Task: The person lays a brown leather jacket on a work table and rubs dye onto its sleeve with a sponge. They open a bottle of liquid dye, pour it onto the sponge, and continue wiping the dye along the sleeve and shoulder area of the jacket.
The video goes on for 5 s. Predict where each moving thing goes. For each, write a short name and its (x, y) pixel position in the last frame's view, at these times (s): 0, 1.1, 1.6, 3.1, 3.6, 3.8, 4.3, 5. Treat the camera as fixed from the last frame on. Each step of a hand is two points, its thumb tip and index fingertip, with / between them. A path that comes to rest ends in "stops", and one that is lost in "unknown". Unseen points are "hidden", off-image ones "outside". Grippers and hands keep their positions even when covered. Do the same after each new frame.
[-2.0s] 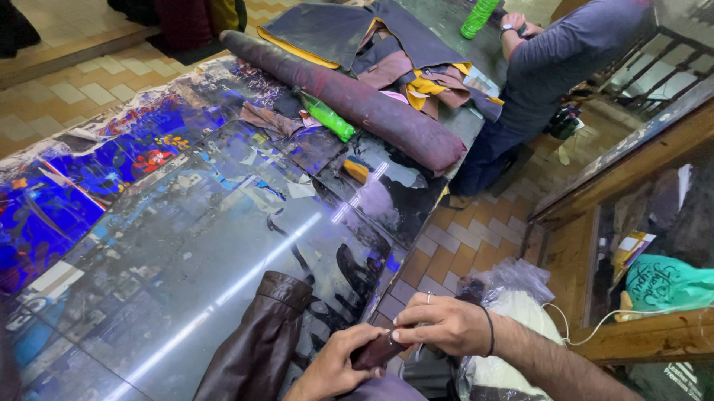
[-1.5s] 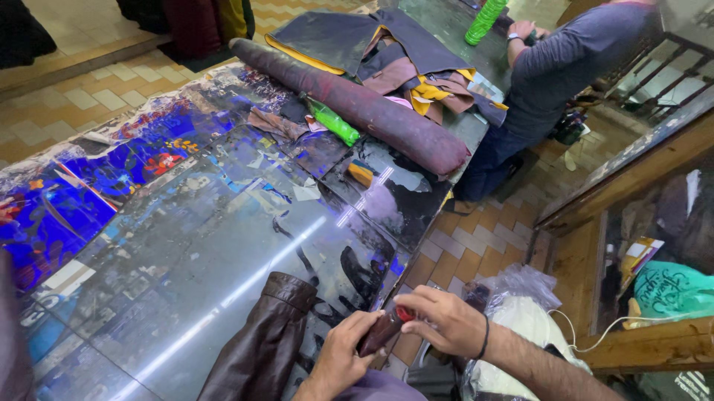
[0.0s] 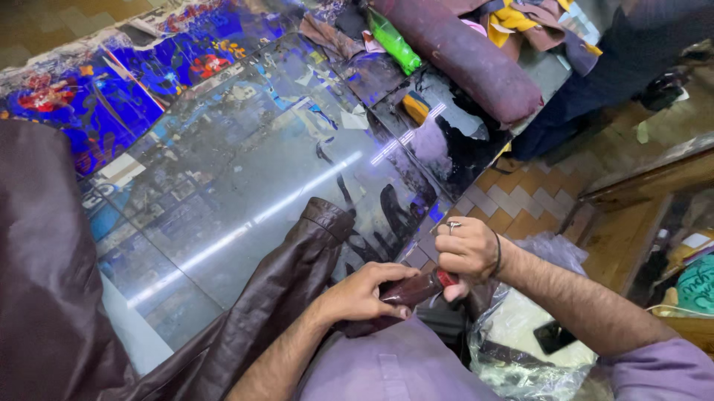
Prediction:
bottle of dark red dye: (408, 292) (387, 291) (379, 247) (347, 222) (334, 227) (331, 232) (336, 230) (343, 225)
red bottle cap: (446, 276) (414, 272) (393, 217) (332, 158) (314, 167) (312, 172) (319, 171) (320, 171)
brown leather jacket: (56, 301) (56, 301) (56, 301) outside outside outside stops
left hand: (404, 316)/(420, 274) (393, 319)/(397, 274) (389, 268)/(343, 204) (203, 235)/(177, 234) (205, 242)/(164, 228) (204, 242)/(164, 229) (207, 239)/(165, 227) (209, 234)/(167, 221)
right hand: (445, 295)/(460, 261) (412, 279)/(430, 265) (373, 266)/(394, 205) (342, 206)/(333, 142) (327, 202)/(327, 144) (324, 220)/(314, 156) (329, 220)/(320, 161) (336, 218)/(320, 163)

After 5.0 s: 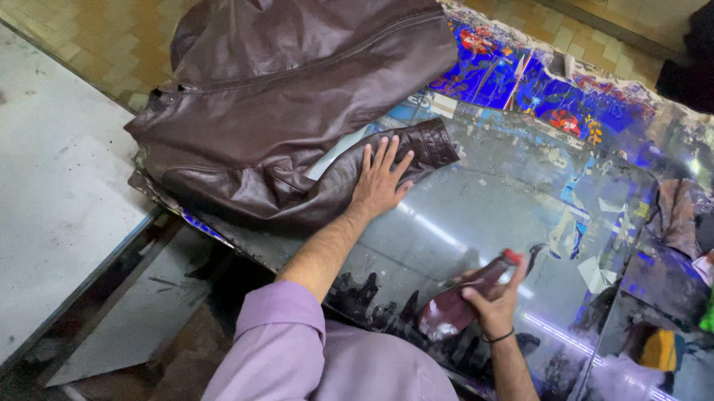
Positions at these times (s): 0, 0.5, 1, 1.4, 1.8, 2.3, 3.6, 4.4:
bottle of dark red dye: (463, 301) (477, 285) (494, 276) (454, 297) (493, 277) (468, 288) (491, 283) (481, 287)
red bottle cap: (511, 257) (532, 253) (557, 259) (498, 248) (554, 258) (520, 249) (552, 259) (538, 260)
right hand: (468, 291)/(519, 255) (477, 276)/(530, 250) (496, 269)/(559, 263) (467, 284)/(515, 252) (495, 269)/(558, 264) (475, 280)/(530, 254) (493, 275)/(552, 261) (486, 280)/(537, 262)

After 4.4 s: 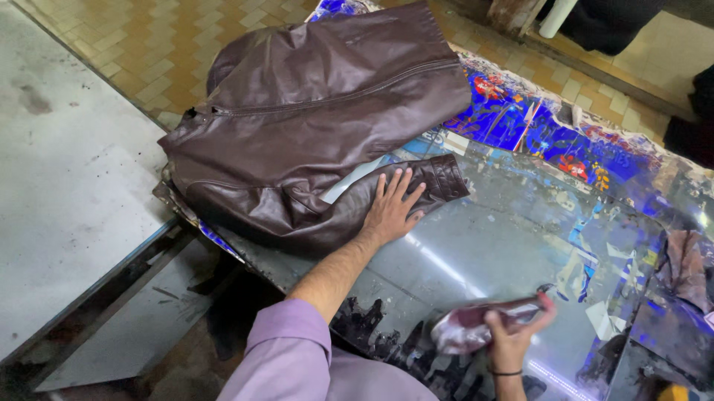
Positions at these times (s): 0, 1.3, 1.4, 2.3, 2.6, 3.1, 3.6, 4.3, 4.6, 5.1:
bottle of dark red dye: (485, 324) (446, 346) (478, 320) (447, 334) (480, 320) (481, 318) (453, 335) (471, 332) (449, 343) (449, 342)
red bottle cap: (544, 301) (480, 294) (548, 307) (489, 290) (546, 304) (543, 298) (501, 297) (532, 304) (489, 298) (486, 294)
right hand: (491, 317)/(543, 303) (447, 331)/(492, 289) (489, 316)/(548, 317) (450, 322)/(503, 288) (486, 313)/(545, 311) (482, 315)/(544, 306) (456, 326)/(515, 293) (477, 321)/(538, 310) (453, 334)/(507, 294) (452, 332)/(502, 290)

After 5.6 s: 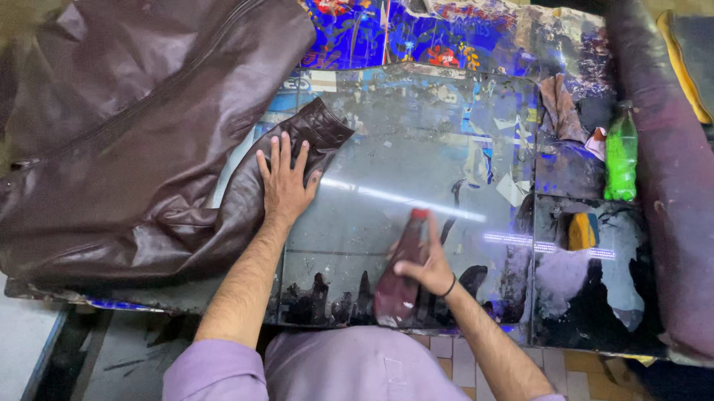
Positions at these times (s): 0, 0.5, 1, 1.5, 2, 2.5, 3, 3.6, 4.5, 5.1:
bottle of dark red dye: (402, 273) (412, 256) (420, 255) (428, 245) (428, 244) (421, 243) (432, 236) (397, 278) (424, 238) (413, 258)
red bottle cap: (419, 214) (448, 202) (463, 205) (475, 203) (476, 203) (473, 199) (490, 206) (415, 221) (476, 200) (440, 205)
right hand: (400, 263)/(432, 204) (415, 245)/(452, 203) (424, 243)/(470, 206) (433, 234)/(482, 207) (431, 236)/(480, 206) (425, 235)/(473, 203) (436, 232)/(494, 214) (395, 267)/(426, 208) (431, 229)/(478, 207) (407, 252)/(443, 199)

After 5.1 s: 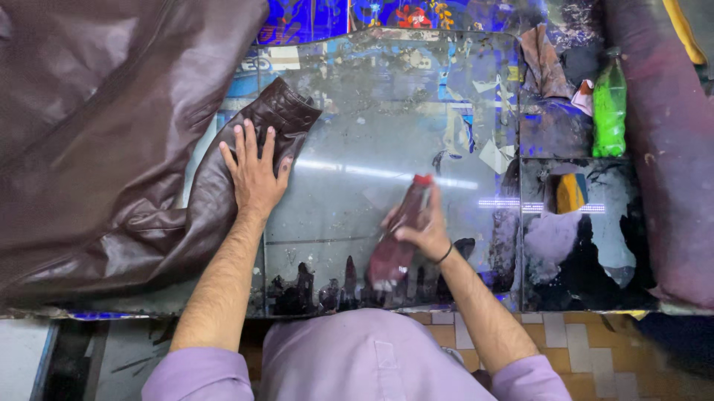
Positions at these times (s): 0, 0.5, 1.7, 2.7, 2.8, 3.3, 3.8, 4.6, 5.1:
bottle of dark red dye: (399, 236) (392, 237) (391, 247) (427, 252) (430, 256) (436, 268) (445, 266) (455, 318) (461, 264)
red bottle cap: (423, 179) (417, 179) (406, 187) (470, 241) (474, 244) (475, 259) (481, 286) (492, 334) (503, 262)
left hand: (289, 161)/(270, 130) (290, 161)/(270, 128) (306, 172)/(288, 143) (409, 265)/(418, 233) (412, 266)/(420, 234) (434, 283)/(440, 248) (423, 285)/(437, 245) (430, 333)/(465, 323) (447, 276)/(469, 249)
right hand: (393, 231)/(425, 173) (389, 231)/(422, 174) (386, 237)/(415, 175) (455, 242)/(470, 236) (457, 240)/(477, 242) (458, 257)/(485, 260) (471, 241)/(484, 257) (493, 358)/(522, 325) (524, 281)/(495, 264)

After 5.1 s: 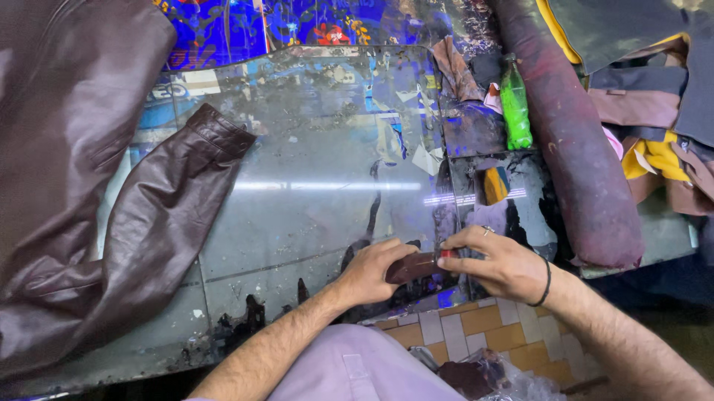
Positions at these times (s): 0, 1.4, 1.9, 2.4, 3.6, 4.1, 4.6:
bottle of dark red dye: (409, 267) (405, 240) (385, 255) (381, 265) stops
red bottle cap: (446, 258) (494, 162) (457, 149) (455, 158) stops
green plastic bottle: (515, 107) (515, 107) (515, 107) (513, 97) (479, 121) (480, 117) (478, 111)
left hand: (399, 281)/(415, 251) (405, 253)/(406, 222) (389, 266)/(392, 233) (381, 276)/(386, 243) (385, 277)/(389, 245) stops
right hand: (466, 274)/(438, 263) (489, 172)/(503, 141) (457, 157)/(463, 128) (507, 109)/(527, 89) (492, 148)/(501, 109) (496, 142)/(500, 109) (492, 140)/(500, 106)

